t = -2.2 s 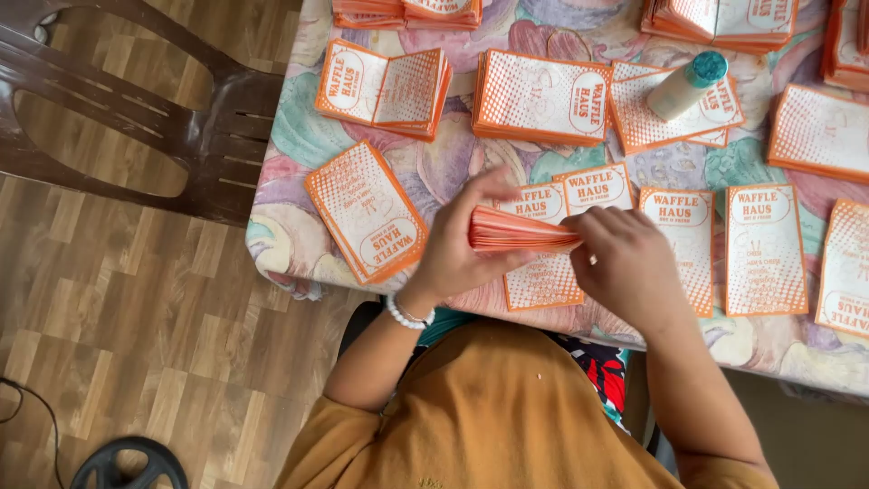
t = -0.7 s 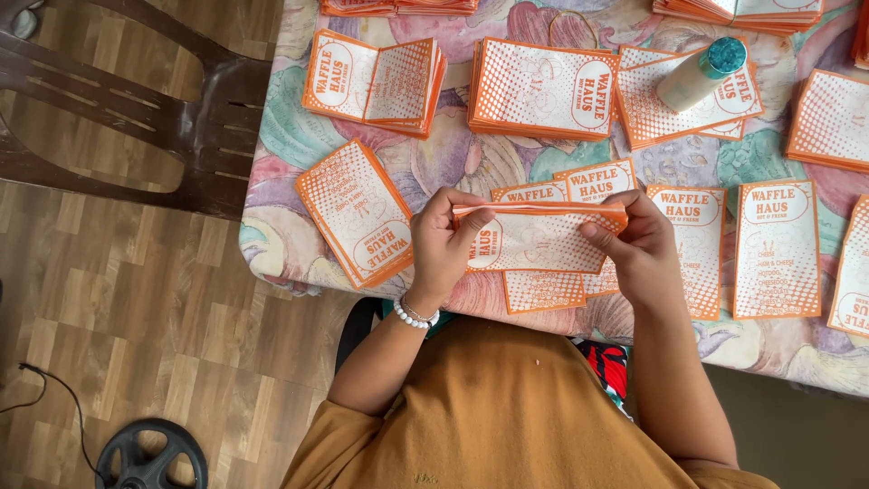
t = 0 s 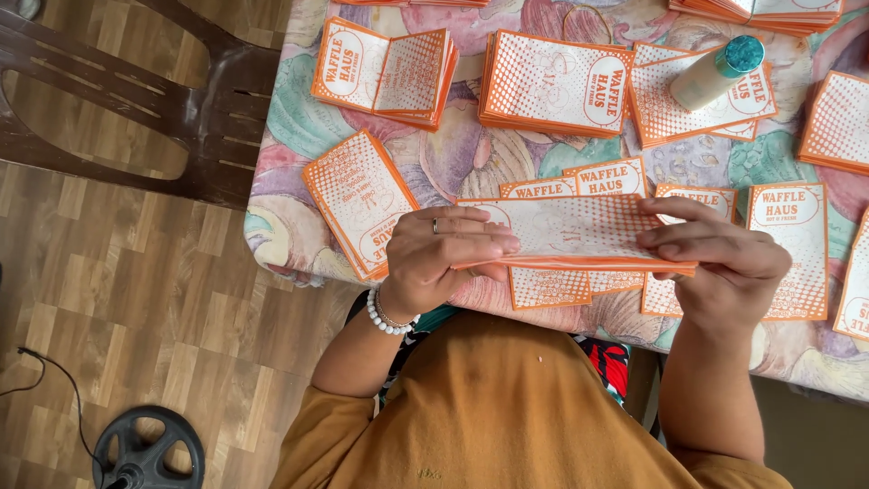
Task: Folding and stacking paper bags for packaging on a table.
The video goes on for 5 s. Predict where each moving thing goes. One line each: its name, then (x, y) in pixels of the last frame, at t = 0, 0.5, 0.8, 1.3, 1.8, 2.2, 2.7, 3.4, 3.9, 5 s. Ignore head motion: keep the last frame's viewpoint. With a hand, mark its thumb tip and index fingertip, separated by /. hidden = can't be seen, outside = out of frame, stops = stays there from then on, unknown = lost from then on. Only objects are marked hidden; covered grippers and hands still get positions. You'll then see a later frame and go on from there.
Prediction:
stack of orange and white Waffle Haus paper bags: (570, 232) (559, 299) (553, 354) (582, 249) (574, 113) (575, 53) (561, 73) stops
left hand: (510, 266)/(499, 248) (460, 359)/(484, 307) (519, 415)/(590, 295) (526, 311)/(575, 203) (514, 183)/(573, 49) (520, 102)/outside (518, 130)/(561, 26) (502, 132)/outside (492, 131)/outside (489, 140)/outside
right hand: (672, 272)/(667, 257) (665, 336)/(645, 319) (650, 401)/(613, 390) (745, 411)/(709, 207) (588, 191)/(569, 21) (587, 137)/outside (587, 129)/(571, 4) (582, 141)/(563, 12) (594, 138)/(558, 14) (577, 153)/outside

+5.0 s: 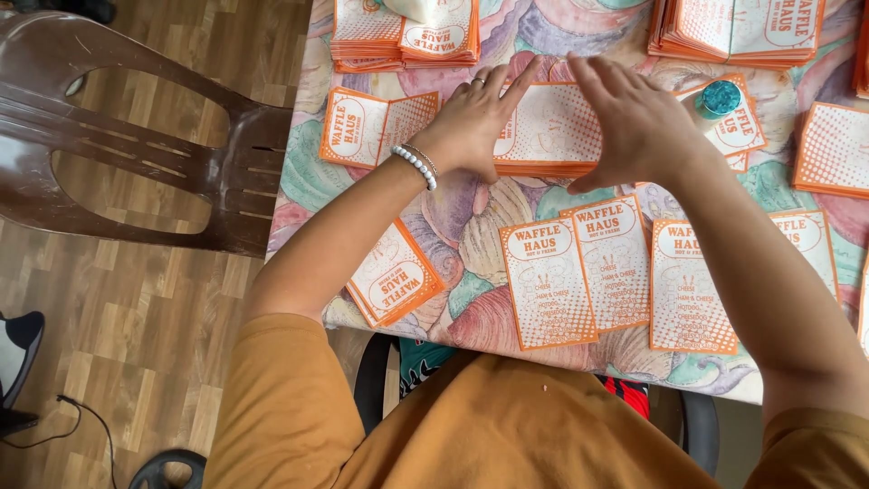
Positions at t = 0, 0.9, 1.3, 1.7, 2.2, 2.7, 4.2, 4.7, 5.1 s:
left hand: (489, 187)/(538, 60) (534, 189)/(532, 65) (564, 135)/(539, 85) (551, 124)/(542, 79) (538, 135)/(532, 85) (522, 164)/(496, 120) (538, 197)/(559, 78) (548, 184)/(544, 93) (509, 186)/(546, 81)
right hand: (571, 199)/(571, 52) (525, 122)/(541, 75) (533, 122)/(539, 77) (539, 125)/(544, 78) (553, 119)/(548, 78) (555, 123)/(550, 82) (557, 118)/(554, 80) (562, 169)/(563, 63) (578, 189)/(547, 65)

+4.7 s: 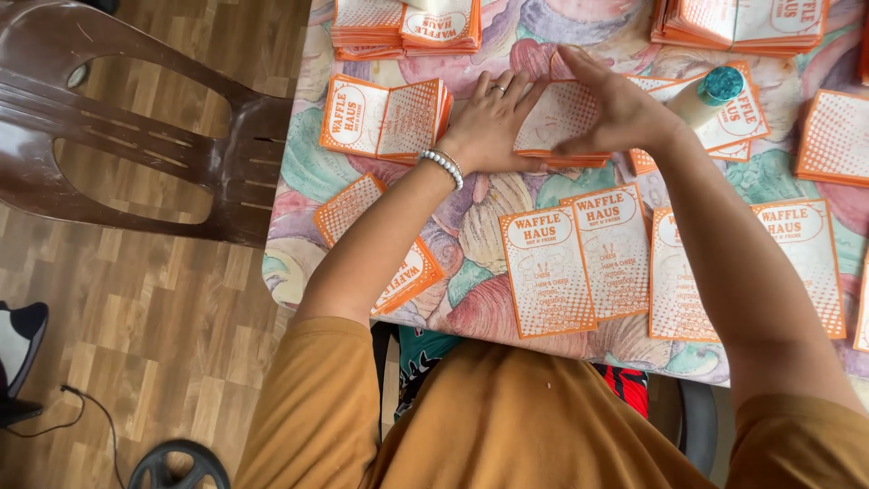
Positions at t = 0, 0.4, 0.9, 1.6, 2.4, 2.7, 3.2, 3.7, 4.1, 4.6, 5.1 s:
left hand: (548, 171)/(545, 79) (508, 173)/(547, 67) (495, 169)/(554, 62) (490, 170)/(546, 61) (483, 169)/(543, 63) (481, 173)/(545, 65) (507, 185)/(544, 51) (341, 255)/(291, 211) (364, 270)/(315, 202) (360, 266)/(296, 209) (379, 273)/(341, 231)
right hand: (561, 155)/(564, 48) (577, 176)/(547, 49) (603, 100)/(654, 75) (572, 179)/(542, 52) (580, 176)/(545, 50) (580, 176)/(544, 51) (579, 179)/(548, 57) (418, 231)/(429, 181) (375, 245)/(399, 203) (363, 239)/(381, 203) (389, 263)/(400, 203)

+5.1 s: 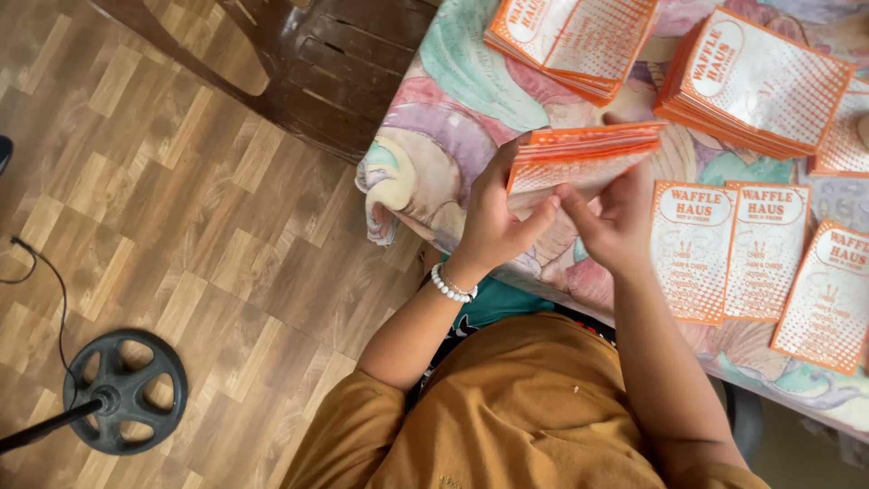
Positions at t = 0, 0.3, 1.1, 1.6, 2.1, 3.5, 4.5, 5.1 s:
stack of orange and white Waffle Haus paper bags: (581, 160) (584, 153) (491, 236) (489, 236) (496, 239) (507, 247) (477, 328) (497, 264)
single Waffle Haus paper bag: hidden hidden (583, 200) (539, 207) hidden hidden hidden hidden
single Waffle Haus paper bag: hidden hidden hidden (574, 197) (587, 179) hidden hidden hidden
single Waffle Haus paper bag: hidden hidden hidden hidden hidden hidden (620, 240) (602, 189)
left hand: (556, 195)/(539, 132) (561, 192)/(543, 154) (479, 244)/(475, 223) (481, 243)/(473, 224) (489, 250)/(482, 237) (503, 253)/(487, 230) (469, 316)/(480, 297) (480, 267)/(475, 235)
right hand: (561, 188)/(615, 121) (560, 194)/(617, 128) (607, 198)/(664, 145) (586, 214)/(601, 185) (573, 228)/(596, 183) (574, 227)/(582, 207) (650, 232)/(650, 224) (567, 269)/(571, 226)

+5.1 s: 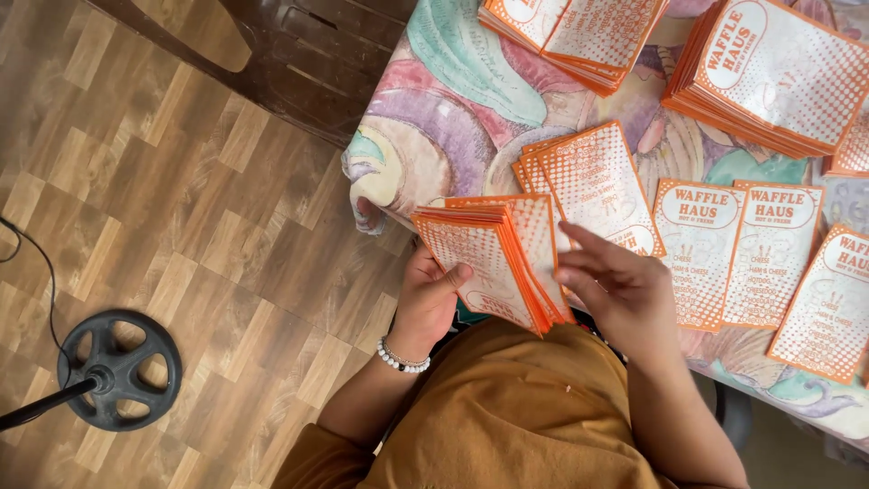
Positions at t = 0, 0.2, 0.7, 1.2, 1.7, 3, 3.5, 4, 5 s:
stack of orange and white Waffle Haus paper bags: (486, 262) (478, 262) (432, 353) (420, 341) (452, 299) (506, 248) (470, 329) (487, 253) (485, 252)
single Waffle Haus paper bag: (535, 244) (537, 236) (595, 199) (610, 199) (615, 185) (615, 185) hidden hidden hidden
single Waffle Haus paper bag: hidden hidden hidden hidden hidden (574, 236) (616, 241) (604, 187) hidden
left hand: (468, 267)/(464, 232) (474, 267)/(460, 240) (403, 330)/(419, 335) (389, 327)/(410, 321) (433, 298)/(432, 286) (503, 250)/(488, 225) (464, 312)/(461, 307) (472, 262)/(467, 235) (472, 256)/(469, 232)
right hand: (559, 273)/(566, 226) (572, 259)/(582, 215) (593, 235)/(672, 162) (613, 200)/(667, 151) (632, 203)/(645, 202) (562, 255)/(591, 218) (639, 213)/(664, 181) (553, 256)/(558, 218) (576, 252)/(590, 199)

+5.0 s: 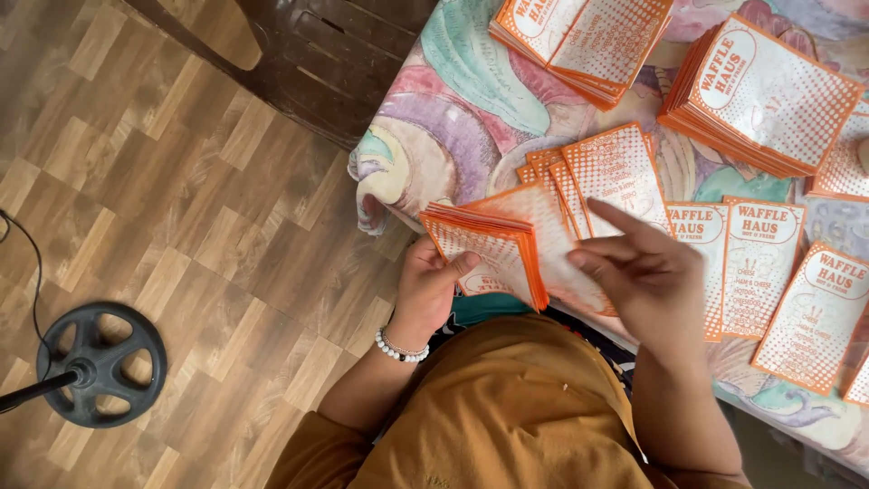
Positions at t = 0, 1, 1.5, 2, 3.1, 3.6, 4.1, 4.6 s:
stack of orange and white Waffle Haus paper bags: (489, 253) (507, 263) (503, 319) (506, 272) (489, 322) (450, 341) (506, 240) (514, 252)
single Waffle Haus paper bag: (550, 244) (598, 192) (598, 192) hidden hidden hidden hidden hidden
single Waffle Haus paper bag: hidden (560, 270) (592, 253) (580, 191) (580, 191) hidden hidden hidden
single Waffle Haus paper bag: hidden hidden hidden hidden (619, 238) (621, 216) (631, 185) (631, 185)
left hand: (477, 256)/(475, 233) (490, 257)/(481, 234) (480, 304)/(491, 289) (479, 272)/(475, 248) (472, 317)/(495, 309) (462, 281)/(456, 303) (481, 252)/(471, 202) (492, 259)/(489, 235)
right hand: (577, 255)/(592, 205) (558, 268)/(574, 217) (644, 256)/(612, 196) (627, 187)/(663, 143) (643, 225)/(660, 194) (657, 202)/(675, 170) (574, 280)/(572, 228) (593, 264)/(608, 247)

